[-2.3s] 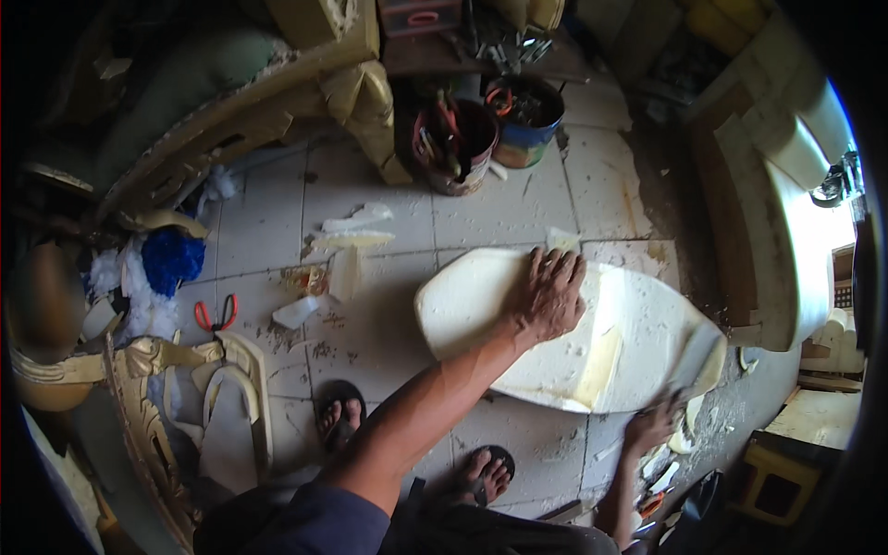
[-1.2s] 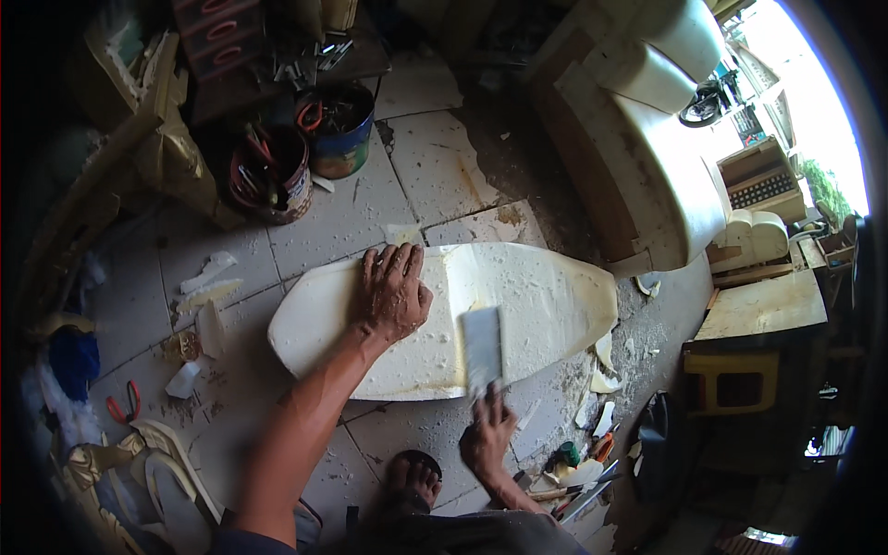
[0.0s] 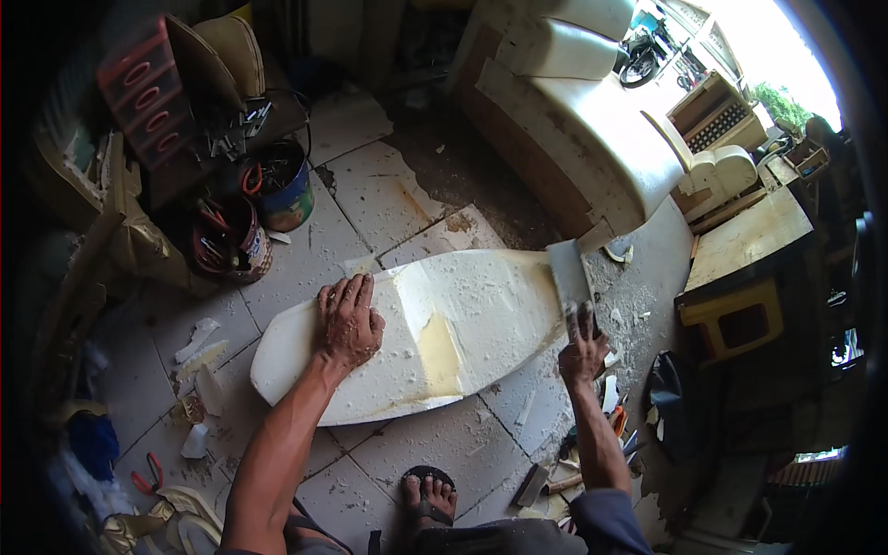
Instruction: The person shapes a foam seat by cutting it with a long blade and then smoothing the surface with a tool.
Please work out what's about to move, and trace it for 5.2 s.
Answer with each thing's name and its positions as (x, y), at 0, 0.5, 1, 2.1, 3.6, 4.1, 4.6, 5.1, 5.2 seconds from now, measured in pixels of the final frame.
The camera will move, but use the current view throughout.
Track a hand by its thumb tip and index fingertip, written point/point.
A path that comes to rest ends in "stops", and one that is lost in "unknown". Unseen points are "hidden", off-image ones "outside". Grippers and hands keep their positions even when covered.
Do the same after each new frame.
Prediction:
white foam motorcycle seat: (419, 334) (437, 332) (446, 296) (464, 315) stops
flat metal rasp sheet: (570, 280) (566, 231) (551, 374) (428, 415) (419, 449) (418, 445) (430, 395) (439, 363) (441, 347)
left hand: (369, 315)/(364, 279) (403, 359)/(393, 319) (451, 358)/(447, 328) (433, 472)/(453, 444) (359, 391)/(353, 386) (352, 394)/(346, 395) (365, 352)/(359, 357) (377, 324)/(370, 328) (381, 315)/(375, 322)
right hand: (545, 369)/(535, 340) (567, 298)/(568, 262) (536, 416)/(549, 388) (461, 457)/(452, 431) (478, 426)/(492, 430) (479, 431)/(492, 433) (490, 389)/(506, 395) (499, 364)/(511, 373) (500, 360)/(511, 369)

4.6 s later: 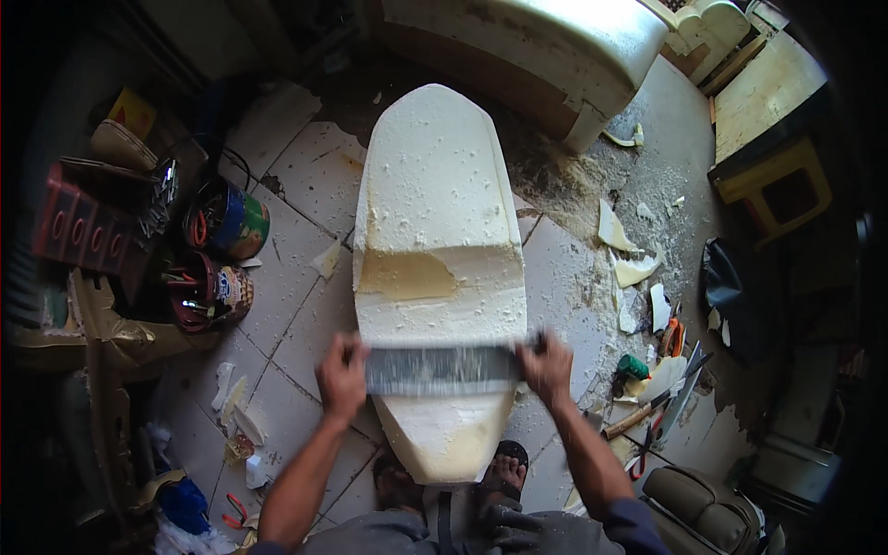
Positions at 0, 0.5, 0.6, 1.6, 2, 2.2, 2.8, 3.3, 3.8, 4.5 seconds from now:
flat metal rasp sheet: (443, 369) (443, 331) (442, 312) (469, 405) (479, 364) (481, 386) (452, 327) (435, 358) (448, 424) (444, 325)
left hand: (361, 345)/(358, 351) (363, 312)/(358, 319) (364, 301)/(361, 310) (394, 390)/(385, 390) (408, 358)/(401, 361) (406, 364)/(400, 368) (369, 316)/(365, 322) (352, 335)/(356, 341) (365, 400)/(367, 406) (362, 313)/(361, 315)
right hand: (512, 344)/(534, 345) (515, 312)/(535, 317) (517, 306)/(536, 312) (537, 372)/(548, 366) (549, 335)/(560, 335) (548, 347)/(560, 350) (521, 314)/(538, 314) (506, 343)/(521, 336) (516, 389)/(529, 380) (517, 319)/(533, 317)

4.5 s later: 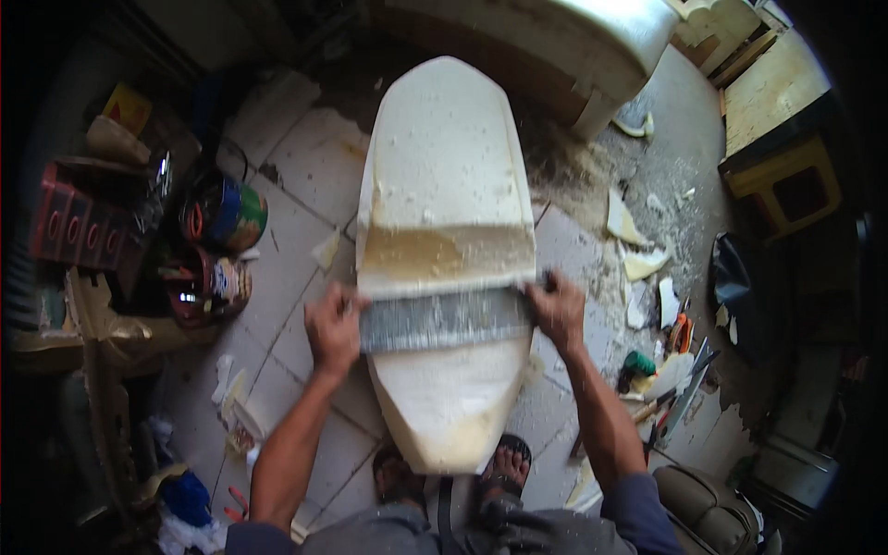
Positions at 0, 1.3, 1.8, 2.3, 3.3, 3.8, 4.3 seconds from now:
white foam motorcycle seat: (445, 262) (445, 262) (445, 262) (445, 262) (445, 262) (429, 257) (421, 230)
flat metal rasp sheet: (445, 319) (441, 283) (448, 248) (446, 280) (463, 400) (556, 370) (595, 387)
left hand: (361, 307)/(360, 309) (349, 271)/(353, 270) (347, 240)/(346, 244) (357, 277)/(354, 281) (389, 333)/(386, 321) (358, 209)/(381, 214) (328, 184)/(353, 182)
right hand: (521, 313)/(537, 311) (515, 276)/(533, 276) (522, 240)/(538, 248) (519, 270)/(529, 271) (512, 455)/(537, 406) (540, 432)/(541, 417) (566, 449)/(548, 440)

